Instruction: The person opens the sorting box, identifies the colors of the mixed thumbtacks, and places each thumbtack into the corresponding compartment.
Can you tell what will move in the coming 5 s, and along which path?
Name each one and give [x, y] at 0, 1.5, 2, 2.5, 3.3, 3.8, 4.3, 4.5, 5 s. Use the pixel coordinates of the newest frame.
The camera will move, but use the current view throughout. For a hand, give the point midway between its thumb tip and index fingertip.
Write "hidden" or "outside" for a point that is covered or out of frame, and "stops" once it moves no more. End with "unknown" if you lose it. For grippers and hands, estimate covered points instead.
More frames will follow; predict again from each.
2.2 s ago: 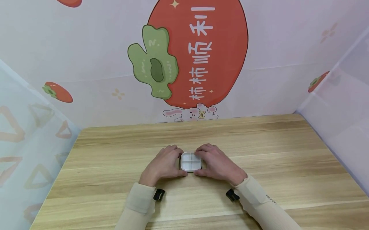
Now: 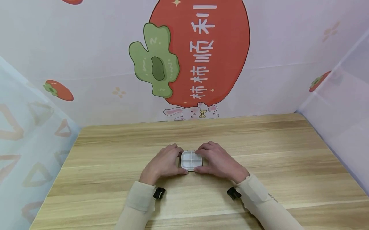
right hand: [192, 164] [193, 160] [193, 159] [193, 156] [194, 151] [196, 149] stops

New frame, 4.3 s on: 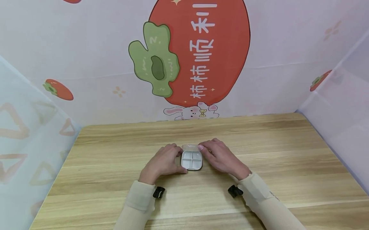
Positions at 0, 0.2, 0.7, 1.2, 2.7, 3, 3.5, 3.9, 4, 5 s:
small white four-compartment sorting box with clear hinged lid: [191, 160] [192, 160] [192, 160] [192, 160] [191, 159] [190, 156] [190, 153] stops
left hand: [183, 164] [182, 164] [184, 164] [185, 163] [184, 161] [183, 158] [183, 155] stops
right hand: [196, 148] [196, 148] [196, 148] [196, 150] [201, 146] [207, 147] [210, 151] stops

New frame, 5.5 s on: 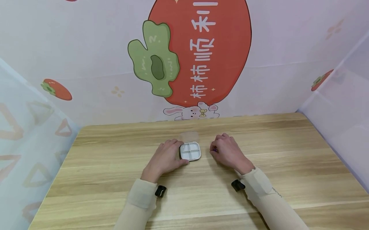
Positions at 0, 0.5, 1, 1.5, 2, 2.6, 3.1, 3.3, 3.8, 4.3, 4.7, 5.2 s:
right hand: [209, 153] [209, 153] [208, 153] [207, 153] [205, 152] [203, 151] [203, 151] [203, 151] [201, 150] [201, 147] stops

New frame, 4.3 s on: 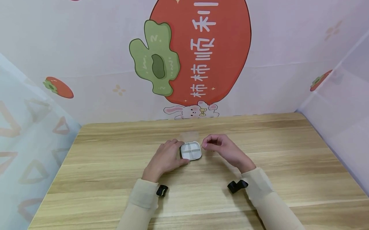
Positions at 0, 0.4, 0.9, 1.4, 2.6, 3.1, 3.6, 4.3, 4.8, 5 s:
yellow thumbtack: [202, 145] [203, 144] [204, 143] [202, 146] [199, 153] stops
right hand: [201, 146] [202, 145] [203, 144] [200, 147] [197, 154] [197, 155] [196, 155] [200, 152] [210, 148] [211, 149]

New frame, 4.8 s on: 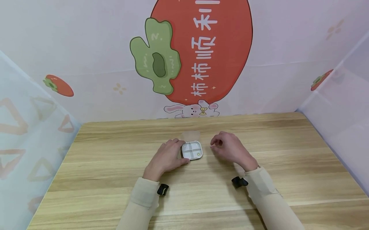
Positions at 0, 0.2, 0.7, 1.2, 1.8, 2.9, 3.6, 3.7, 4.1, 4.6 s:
small greenish thumbtack: hidden [211, 148] [211, 148] [211, 148] hidden [207, 148] [203, 148] [202, 149] [199, 151] [198, 152]
right hand: [210, 147] [211, 148] [211, 150] [211, 151] [211, 151] [206, 150] [202, 151] [201, 151] [198, 152] [197, 154]

